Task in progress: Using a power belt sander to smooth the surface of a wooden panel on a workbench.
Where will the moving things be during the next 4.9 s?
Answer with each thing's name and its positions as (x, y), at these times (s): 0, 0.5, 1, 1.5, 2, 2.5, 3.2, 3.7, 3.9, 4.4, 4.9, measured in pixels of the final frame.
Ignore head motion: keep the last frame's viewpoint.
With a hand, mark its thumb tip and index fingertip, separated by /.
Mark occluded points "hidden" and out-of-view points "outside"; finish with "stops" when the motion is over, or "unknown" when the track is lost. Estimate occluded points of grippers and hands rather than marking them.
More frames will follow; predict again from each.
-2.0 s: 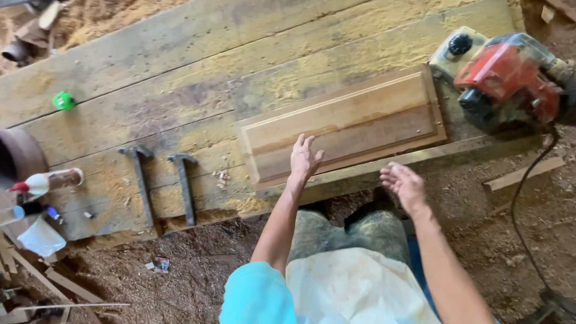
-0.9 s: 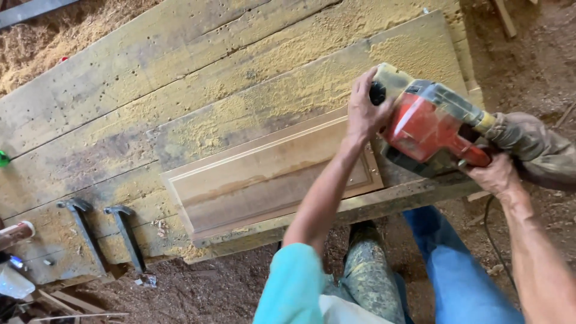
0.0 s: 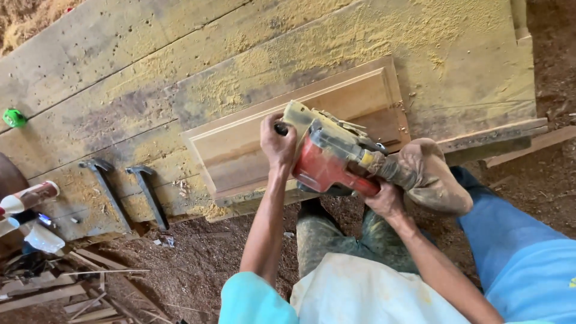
red belt sander with dust bag: (333, 157) (335, 158) (334, 159) (334, 159) (333, 159) (334, 159) (334, 159) (333, 158) (336, 169) (327, 158) (350, 149)
left hand: (288, 128)/(282, 114) (286, 126)/(285, 116) (285, 127)/(287, 118) (285, 127)/(286, 118) (285, 127)/(286, 118) (285, 127)/(286, 118) (285, 127)/(287, 118) (285, 127)/(286, 118) (285, 130)/(285, 118) (277, 126)/(279, 119) (304, 103)/(308, 98)
right hand: (360, 190)/(367, 179) (359, 186)/(370, 174) (358, 184)/(369, 175) (357, 186)/(369, 176) (356, 186)/(368, 177) (357, 186)/(368, 176) (358, 184)/(368, 174) (357, 185)/(367, 172) (357, 195)/(365, 172) (343, 194)/(350, 176) (356, 187)/(364, 172)

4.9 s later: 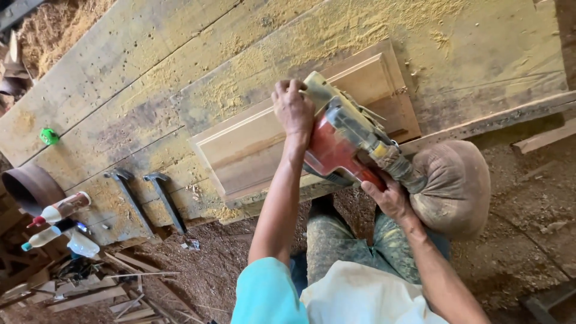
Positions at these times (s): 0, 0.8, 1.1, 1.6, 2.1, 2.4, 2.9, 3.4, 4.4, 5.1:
red belt sander with dust bag: (347, 140) (381, 116) (334, 135) (250, 166) (214, 186) (234, 167) (311, 136) (345, 118) (227, 179) (288, 155)
rectangular wooden panel: (308, 124) (308, 124) (308, 124) (308, 124) (308, 124) (308, 124) (323, 117) (328, 113) (338, 110) (338, 110)
left hand: (300, 96)/(303, 90) (356, 50)/(361, 45) (305, 77)/(307, 74) (212, 132)/(214, 130) (178, 163)/(177, 160) (180, 146)/(169, 138) (231, 182)/(219, 174) (230, 161)/(207, 146) (189, 149)/(187, 144) (249, 113)/(248, 106)
right hand: (357, 179)/(367, 163) (392, 168)/(381, 160) (349, 183)/(346, 169) (270, 201)/(274, 186) (222, 213)/(237, 197) (257, 199)/(265, 189) (338, 178)/(337, 170) (360, 168)/(355, 165) (232, 215)/(247, 201) (289, 192)/(303, 180)

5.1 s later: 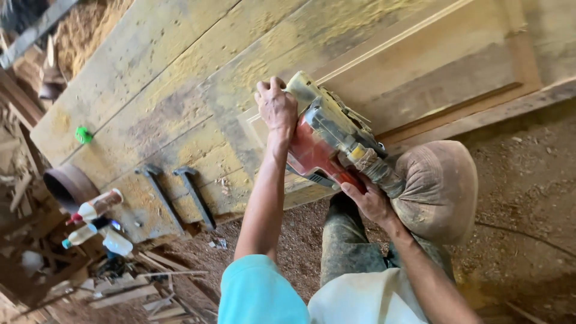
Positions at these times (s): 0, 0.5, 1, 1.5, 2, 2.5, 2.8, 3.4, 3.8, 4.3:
red belt sander with dust bag: (328, 140) (430, 101) (519, 43) (452, 45) (343, 95) (267, 149) (277, 164) (392, 119) (521, 66) (428, 101)
left hand: (283, 98)/(281, 90) (394, 33)/(398, 23) outside outside (302, 35)/(308, 17) (225, 124)/(226, 109) (238, 143)/(236, 135) (343, 76)/(343, 67) outside (393, 26)/(398, 18)
right hand: (332, 179)/(344, 167) (437, 159)/(434, 144) (523, 118)/(494, 111) (457, 115)/(439, 105) (358, 147)/(352, 134) (281, 189)/(289, 169) (291, 197)/(307, 182) (417, 164)/(420, 147) (533, 134)/(510, 140) (453, 160)/(440, 161)

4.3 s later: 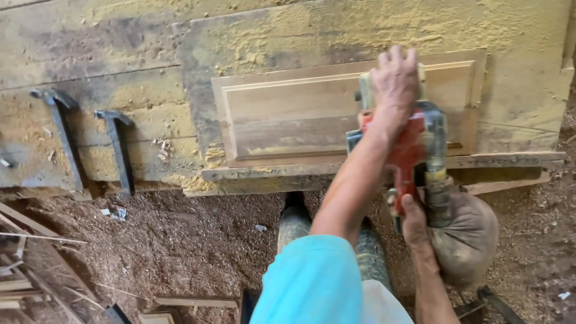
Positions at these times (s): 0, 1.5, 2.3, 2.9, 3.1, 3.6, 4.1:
red belt sander with dust bag: (405, 140) (378, 157) (443, 135) (299, 134) (253, 132) (241, 117) (391, 98)
left hand: (403, 65)/(407, 60) (361, 100)/(369, 90) (456, 55)/(472, 50) (282, 71)/(286, 60) (256, 104)/(231, 81) (255, 99)/(211, 74) (441, 98)/(402, 52)
right hand: (407, 195)/(393, 192) (381, 207)/(379, 193) (425, 190)/(412, 174) (302, 188)/(310, 165) (262, 176)/(276, 161) (234, 149)/(248, 142) (393, 146)/(384, 150)

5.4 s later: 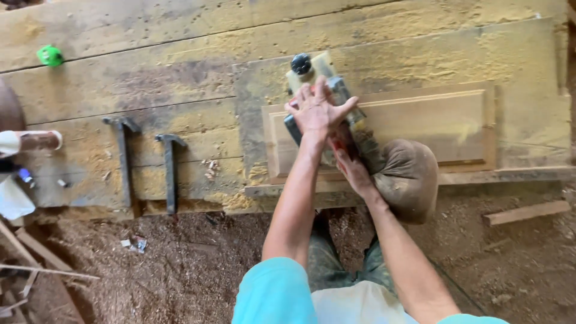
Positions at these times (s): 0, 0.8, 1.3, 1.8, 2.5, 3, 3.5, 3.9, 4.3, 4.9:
red belt sander with dust bag: (326, 112) (338, 116) (460, 98) (495, 109) (430, 125) (499, 113) (442, 108) (332, 124) (279, 162) (367, 146)
left hand: (358, 104)/(325, 83) (361, 102)/(319, 87) (514, 88)/(471, 58) (549, 105)/(515, 72) (468, 116)/(429, 91) (556, 115)/(516, 84) (494, 104)/(457, 74) (367, 115)/(333, 95) (295, 146)/(260, 134) (363, 112)/(342, 92)
right hand: (333, 147)/(335, 161) (348, 135)/(350, 141) (458, 141)/(447, 148) (500, 146)/(481, 152) (444, 155)/(429, 164) (507, 156)/(491, 167) (446, 152)/(441, 167) (344, 161)/(348, 179) (288, 190)/(299, 180) (383, 186)/(383, 182)

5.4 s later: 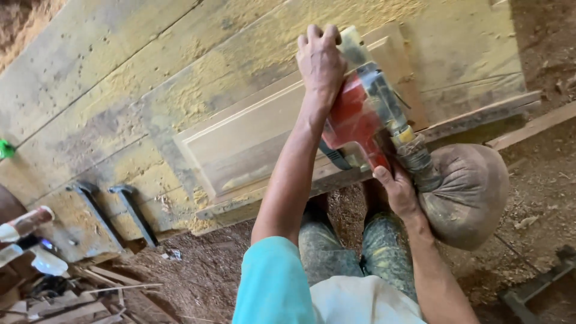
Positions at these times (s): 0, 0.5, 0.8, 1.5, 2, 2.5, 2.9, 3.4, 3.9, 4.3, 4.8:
red belt sander with dust bag: (364, 108) (383, 82) (302, 111) (200, 183) (243, 171) (298, 145) (216, 181) (220, 190) (328, 144) (407, 112) (343, 124)
right hand: (378, 166)/(371, 155) (386, 142)/(376, 138) (309, 169)/(311, 150) (212, 226)/(223, 209) (252, 213)/(259, 197) (324, 195)/(324, 193) (226, 219)/(238, 206) (229, 228)/(244, 212) (344, 189)/(351, 174) (416, 172)/(403, 174) (352, 188)/(352, 165)

